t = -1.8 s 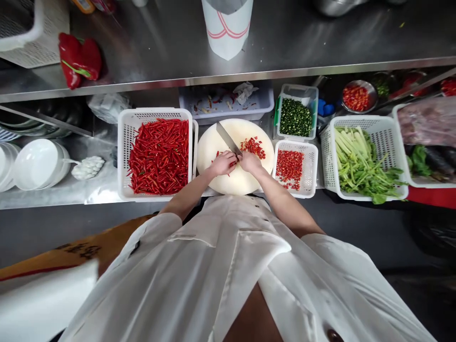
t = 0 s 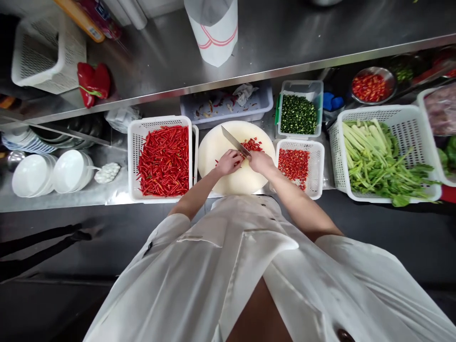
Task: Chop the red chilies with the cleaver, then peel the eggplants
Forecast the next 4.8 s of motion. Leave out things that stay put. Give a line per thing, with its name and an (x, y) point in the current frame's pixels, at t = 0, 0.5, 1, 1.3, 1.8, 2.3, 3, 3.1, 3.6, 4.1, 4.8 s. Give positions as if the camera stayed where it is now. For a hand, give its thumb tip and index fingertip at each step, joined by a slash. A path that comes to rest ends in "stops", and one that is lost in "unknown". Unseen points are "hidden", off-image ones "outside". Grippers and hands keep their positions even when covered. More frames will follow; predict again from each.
steel cleaver: (237, 143) (233, 142) (231, 141) (232, 144) (231, 144) (227, 141) (225, 146) (224, 146) (244, 150) (242, 149) (228, 143)
left hand: (241, 163)/(242, 162) (239, 164)/(240, 164) (238, 165)/(239, 165) (236, 167)/(237, 166) (237, 165)/(238, 165) (235, 167)/(237, 165) (230, 167)/(233, 166) (230, 167)/(233, 166) (232, 166)/(221, 154) (239, 165)/(236, 153) (239, 165)/(240, 165)
right hand: (247, 156)/(249, 156) (243, 157)/(246, 157) (241, 158)/(245, 158) (241, 160)/(245, 159) (240, 158)/(244, 159) (238, 158)/(241, 159) (235, 163)/(238, 163) (234, 161)/(237, 162) (253, 162)/(255, 164) (253, 163)/(254, 162) (240, 155)/(243, 157)

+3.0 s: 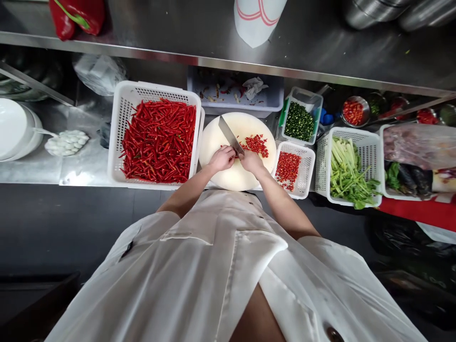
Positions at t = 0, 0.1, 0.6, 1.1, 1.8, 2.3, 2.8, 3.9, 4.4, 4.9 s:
steel cleaver: (232, 137) (231, 137) (250, 144) (248, 143) (236, 134) (234, 133) (234, 139) (229, 139) stops
left hand: (233, 159)/(235, 159) (233, 159)/(235, 159) (235, 159)/(225, 144) (242, 158)/(241, 147) (243, 159)/(242, 159) (242, 163)/(242, 159) (239, 165)/(241, 162) (234, 165)/(237, 164) (232, 166)/(235, 165) (229, 163)/(229, 162)
right hand: (240, 156)/(241, 157) (239, 154)/(240, 155) (257, 159)/(257, 160) (258, 159)/(257, 158) (247, 149)/(247, 151) (245, 150)/(246, 152) (245, 155)/(246, 156) (241, 156)/(241, 157) (238, 158)/(239, 158) (237, 156)/(236, 158)

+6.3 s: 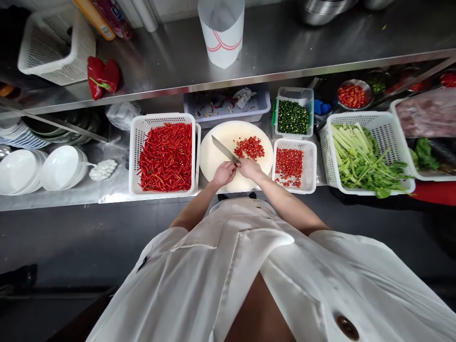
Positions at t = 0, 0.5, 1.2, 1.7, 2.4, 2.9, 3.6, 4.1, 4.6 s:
steel cleaver: (227, 151) (225, 147) (221, 150) (230, 148) (264, 148) (263, 156) (311, 148) (329, 162) (277, 142)
pile of chopped red chilies: (249, 147) (249, 147) (249, 147) (249, 147) (258, 149) (258, 150) (308, 137) (321, 159) hidden
left hand: (237, 170)/(238, 170) (234, 169)/(235, 167) (232, 171)/(233, 170) (234, 171)/(233, 166) (258, 160)/(259, 137) (262, 152)/(259, 141) (311, 135)/(309, 127) (318, 159)/(319, 157) (224, 143)/(224, 141)
right hand: (240, 162)/(241, 163) (235, 165)/(237, 166) (234, 169)/(234, 170) (240, 163)/(239, 165) (266, 165)/(266, 168) (261, 171)/(264, 174) (306, 171)/(302, 173) (329, 177)/(322, 177) (286, 160)/(283, 164)

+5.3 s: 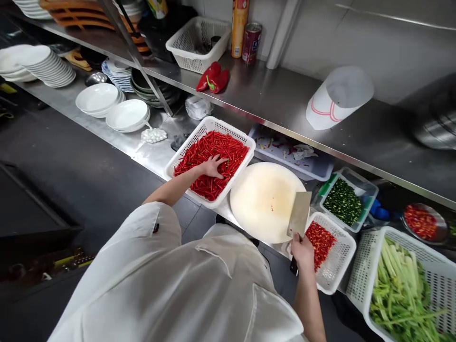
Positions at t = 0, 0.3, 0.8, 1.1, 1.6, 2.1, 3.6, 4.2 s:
steel cleaver: (299, 216) (298, 212) (293, 201) (291, 197) (289, 211) (295, 217) (268, 213) (305, 212)
bunch of red chilies: hidden hidden (212, 169) (204, 153) (258, 173) (268, 200) (268, 201) (274, 203)
left hand: (222, 180)/(227, 160) (215, 173)/(220, 165) (213, 178)/(218, 167) (207, 159)/(207, 153) (256, 180)/(262, 174) (262, 203)/(266, 191) (270, 185)/(270, 186) (278, 206)/(280, 198)
right hand: (295, 231)/(290, 233) (295, 228)/(291, 229) (294, 219)/(291, 219) (292, 216)/(290, 217) (287, 229)/(288, 237) (297, 241)/(293, 246) (294, 222)/(290, 217) (304, 233)/(300, 230)

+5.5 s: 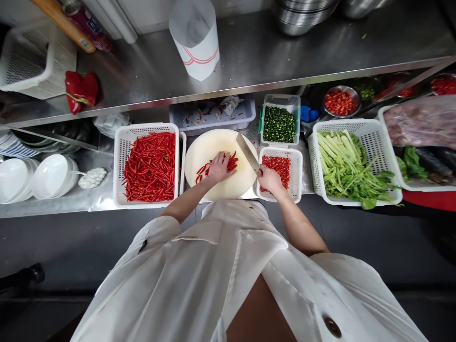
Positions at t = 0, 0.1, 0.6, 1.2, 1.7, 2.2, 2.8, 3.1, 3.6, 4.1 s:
steel cleaver: (249, 153) (249, 153) (247, 153) (247, 152) (247, 153) (238, 150) (228, 144) (228, 144) (228, 147) (224, 140)
left hand: (236, 170)/(230, 154) (232, 171)/(226, 155) (236, 168)/(232, 154) (234, 170)/(231, 157) (235, 168)/(234, 159) (234, 167)/(235, 165) stops
right hand: (259, 171)/(258, 172) (258, 171)/(258, 171) (256, 170)/(257, 170) (256, 170)/(256, 169) (256, 170)/(257, 170) (248, 164)/(251, 167) (239, 159)/(242, 161) (238, 159)/(241, 159) (235, 159)/(239, 162) (233, 157)/(237, 159)

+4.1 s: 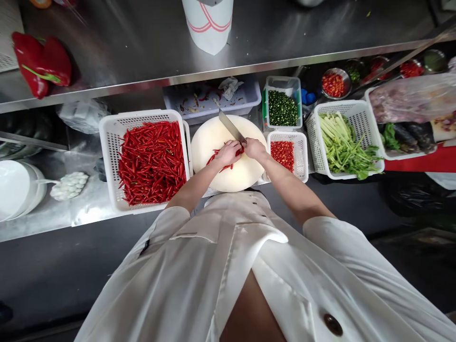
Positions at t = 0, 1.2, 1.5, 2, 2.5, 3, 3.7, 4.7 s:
steel cleaver: (232, 128) (231, 133) (230, 134) (244, 137) (242, 135) (246, 134) (237, 133) (231, 133)
left hand: (240, 156)/(242, 153) (237, 160)/(238, 158) (235, 161)/(237, 159) (241, 157)/(234, 143) (236, 162)/(227, 147) (243, 155)/(238, 147) (243, 155)/(246, 152) (240, 161)/(241, 159)
right hand: (244, 146)/(246, 147) (242, 150)/(244, 151) (239, 150)/(241, 152) (253, 150)/(253, 152) (250, 149)/(251, 149) (254, 150)/(253, 150) (249, 147)/(249, 148) (243, 148)/(245, 150)

